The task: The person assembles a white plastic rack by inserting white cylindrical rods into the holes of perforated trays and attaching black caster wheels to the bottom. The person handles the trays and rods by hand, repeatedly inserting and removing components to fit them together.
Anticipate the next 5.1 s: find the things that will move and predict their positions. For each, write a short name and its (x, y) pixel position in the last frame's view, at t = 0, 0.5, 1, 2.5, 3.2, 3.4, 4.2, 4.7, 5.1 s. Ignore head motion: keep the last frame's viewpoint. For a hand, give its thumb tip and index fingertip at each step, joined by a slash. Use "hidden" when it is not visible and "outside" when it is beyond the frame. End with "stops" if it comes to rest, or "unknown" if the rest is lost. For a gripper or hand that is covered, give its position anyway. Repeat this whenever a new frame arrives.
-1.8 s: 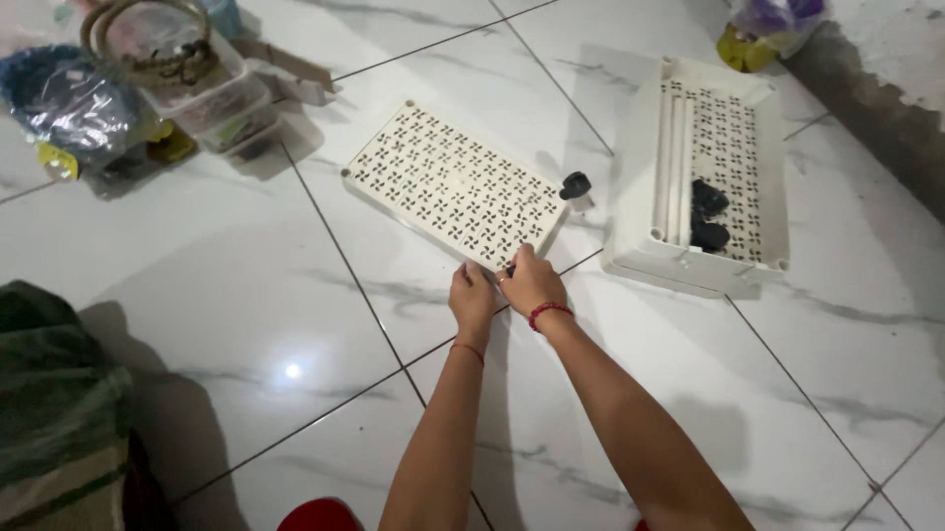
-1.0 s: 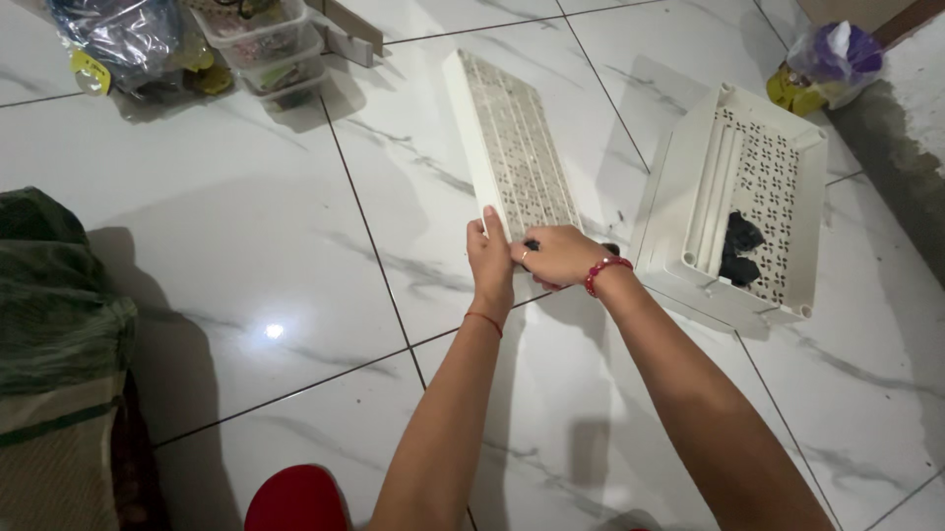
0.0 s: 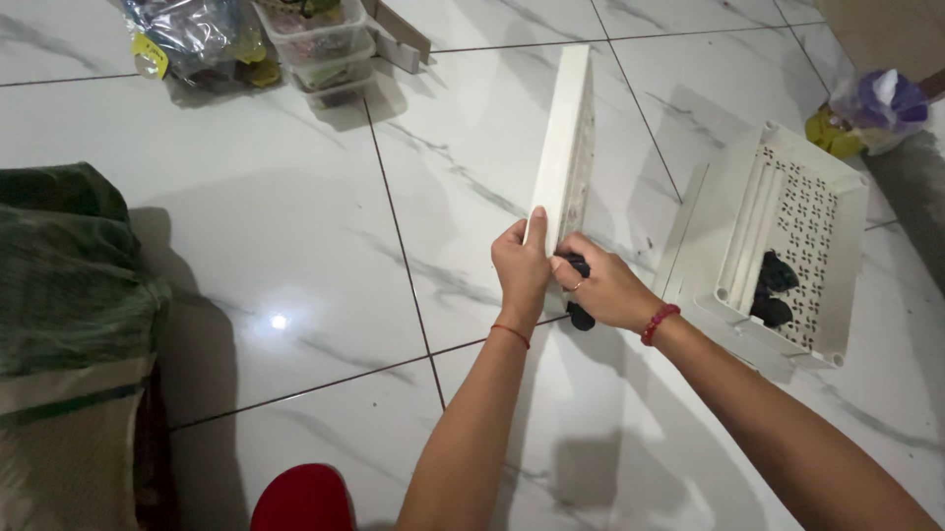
white perforated plastic tray: (565, 162) (571, 171) (584, 181) (598, 174) (605, 176) (599, 178) (602, 180) (600, 187) (581, 210)
black caster wheel: (576, 267) (555, 266) (547, 269) (562, 258) (588, 279) (584, 269) (572, 259) (585, 258) (594, 267)
black caster wheel: (580, 317) (585, 328) (594, 335) (599, 325) (585, 326) (586, 327) (597, 331) (621, 327) (633, 327)
left hand: (538, 208)/(546, 242) (527, 211)/(532, 244) (524, 218)/(535, 240) (544, 208)/(560, 232) (560, 213)/(572, 232) (562, 210)/(573, 225) (549, 210)/(564, 228) (546, 223)/(541, 236) (522, 269)/(518, 260)
right hand: (554, 262)/(558, 265) (530, 267)/(548, 257) (536, 273)/(554, 263) (557, 268)/(569, 252) (569, 247)/(576, 280) (567, 253)/(575, 278) (566, 272)/(578, 252) (573, 269)/(589, 250) (579, 278)/(592, 260)

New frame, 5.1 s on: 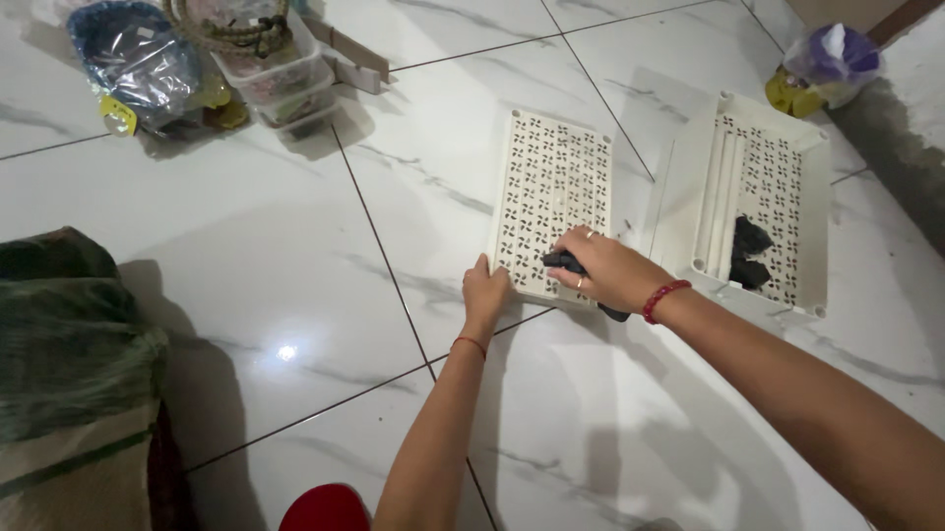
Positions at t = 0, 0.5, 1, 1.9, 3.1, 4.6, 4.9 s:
white perforated plastic tray: (552, 204) (552, 208) (553, 210) (547, 218) (547, 218) (549, 224) (541, 210)
black caster wheel: (564, 261) (563, 273) (569, 270) (703, 244) (776, 253) (766, 276) (766, 276)
black caster wheel: (616, 313) hidden hidden (626, 310) (626, 310) (590, 318) (561, 307)
left hand: (500, 270)/(495, 262) (490, 279)/(484, 258) (506, 268)/(506, 248) (663, 261)/(669, 244) (706, 280)/(730, 269) (547, 318)/(552, 320) (519, 304)/(523, 303)
right hand: (550, 273)/(562, 254) (551, 283)/(561, 266) (557, 282)/(566, 263) (682, 252)/(698, 236) (761, 256)/(788, 234) (576, 325)/(592, 308) (551, 312)/(566, 301)

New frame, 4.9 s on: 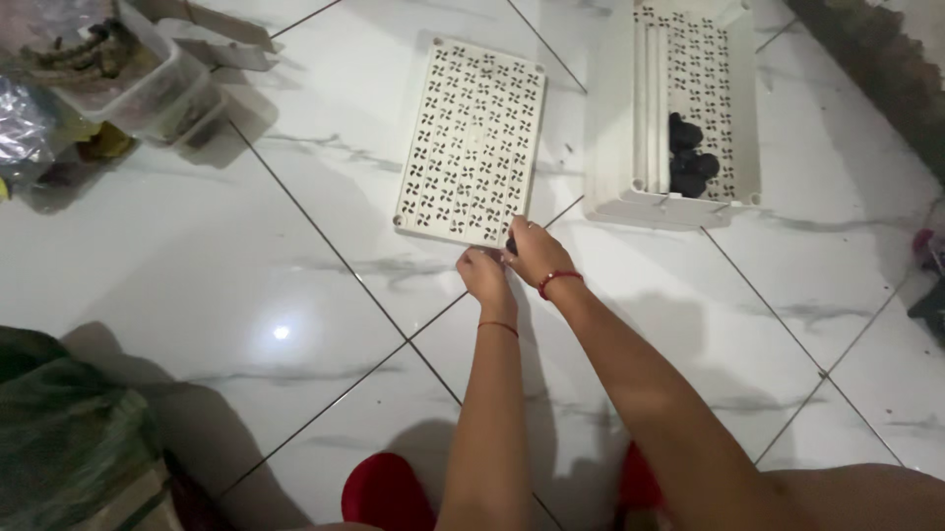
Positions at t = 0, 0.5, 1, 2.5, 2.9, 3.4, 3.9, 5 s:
white perforated plastic tray: (471, 143) (453, 118) (457, 121) (467, 65) (469, 66) (481, 71) (478, 85) (526, 73)
black caster wheel: (512, 243) (487, 213) (482, 217) (488, 173) (481, 176) (472, 187) (495, 184) (479, 185)
left hand: (474, 248)/(479, 246) (437, 194)/(450, 205) (446, 193)/(447, 211) (414, 107)/(465, 152) (406, 103)/(457, 150) (410, 108)/(445, 167) (413, 121)/(469, 145) (440, 100)/(465, 166)
right hand: (504, 251)/(517, 235) (482, 224)/(498, 203) (479, 226)/(491, 212) (476, 181)/(493, 176) (473, 184)/(487, 171) (467, 193)/(480, 176) (470, 167)/(494, 193) (482, 204)/(496, 189)

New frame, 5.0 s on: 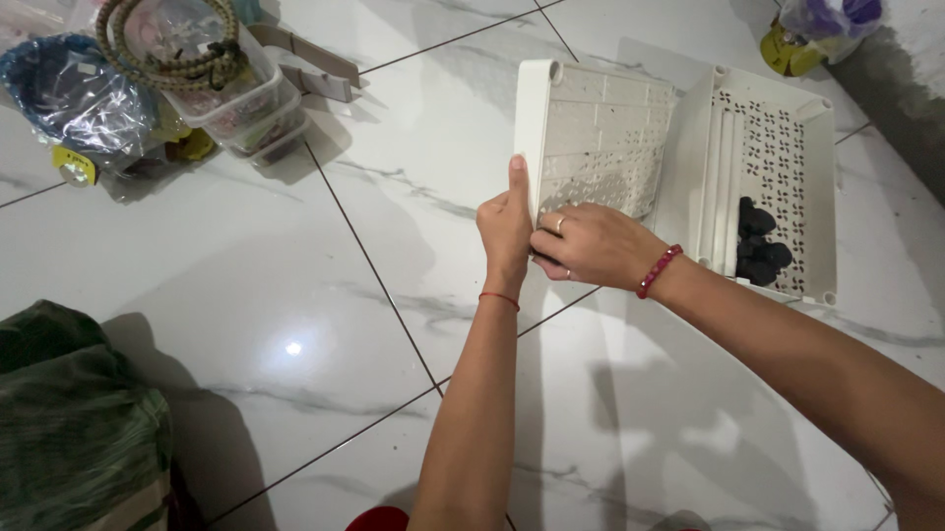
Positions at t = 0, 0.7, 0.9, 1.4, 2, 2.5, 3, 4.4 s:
white perforated plastic tray: (595, 145) (583, 147) (584, 147) (590, 147) (580, 149) (570, 152) (586, 154) (540, 191)
black caster wheel: (543, 243) (570, 246) (577, 233) (563, 245) hidden hidden (585, 257) (564, 246)
left hand: (516, 160)/(527, 222) (523, 165)/(546, 218) (521, 162)/(540, 219) (520, 161)/(531, 224) (508, 166)/(519, 227) (501, 167)/(520, 225) (536, 167)/(547, 226) (471, 228)/(463, 245)
right hand: (541, 260)/(557, 249) (548, 222)/(572, 259) (551, 244)/(570, 258) (553, 259)/(567, 248) (553, 248)/(559, 253) (552, 252)/(551, 249) (568, 216)/(580, 270) (546, 263)/(551, 243)

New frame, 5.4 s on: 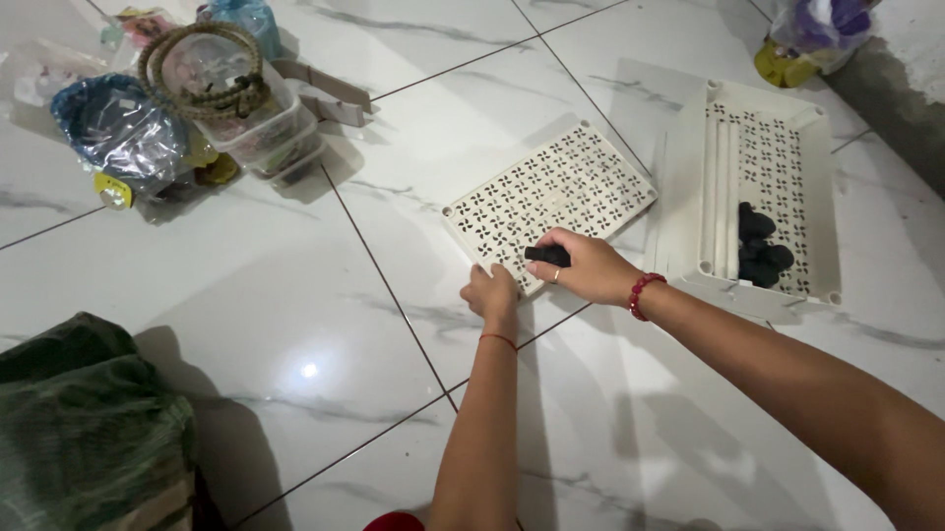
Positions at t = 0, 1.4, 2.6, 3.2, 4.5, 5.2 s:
white perforated plastic tray: (549, 204) (575, 201) (575, 201) (575, 201) (532, 214) (537, 209)
black caster wheel: (549, 255) (795, 205) (755, 228) (761, 219) (758, 245) (758, 245)
left hand: (495, 264)/(476, 264) (759, 265)/(759, 255) (746, 250)/(752, 225) (735, 255)/(747, 219) (497, 257)/(480, 226) (480, 247)/(434, 193)
right hand: (531, 270)/(540, 258) (788, 213)/(809, 195) (758, 234)/(763, 214) (770, 219)/(783, 190) (544, 272)/(556, 258) (512, 284)/(519, 291)

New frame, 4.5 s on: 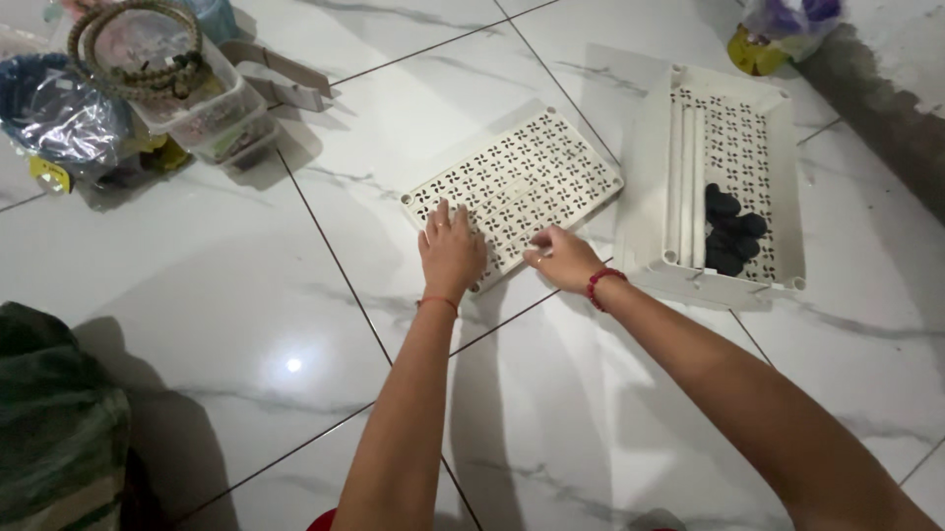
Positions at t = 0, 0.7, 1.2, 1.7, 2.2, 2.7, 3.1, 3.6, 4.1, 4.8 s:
white perforated plastic tray: (512, 196) (519, 192) (515, 193) (523, 175) (535, 143) (528, 187) (511, 209) (522, 220) (516, 223) (555, 197)
left hand: (479, 240)/(462, 209) (463, 231)/(417, 177) (464, 241)/(421, 207) (478, 234)/(441, 222) (528, 193)/(526, 194) (513, 229)/(476, 203) (472, 246)/(458, 239) (462, 255)/(455, 239) (457, 265)/(448, 244) (486, 258)/(489, 248)
right hand: (524, 254)/(538, 240) (495, 267)/(503, 274) (509, 255)/(505, 264) (543, 236)/(539, 236) (533, 226)/(561, 207) (509, 269)/(497, 255) (562, 258)/(575, 242) (579, 287)/(582, 264) (575, 287)/(582, 267) (614, 226)/(605, 237)

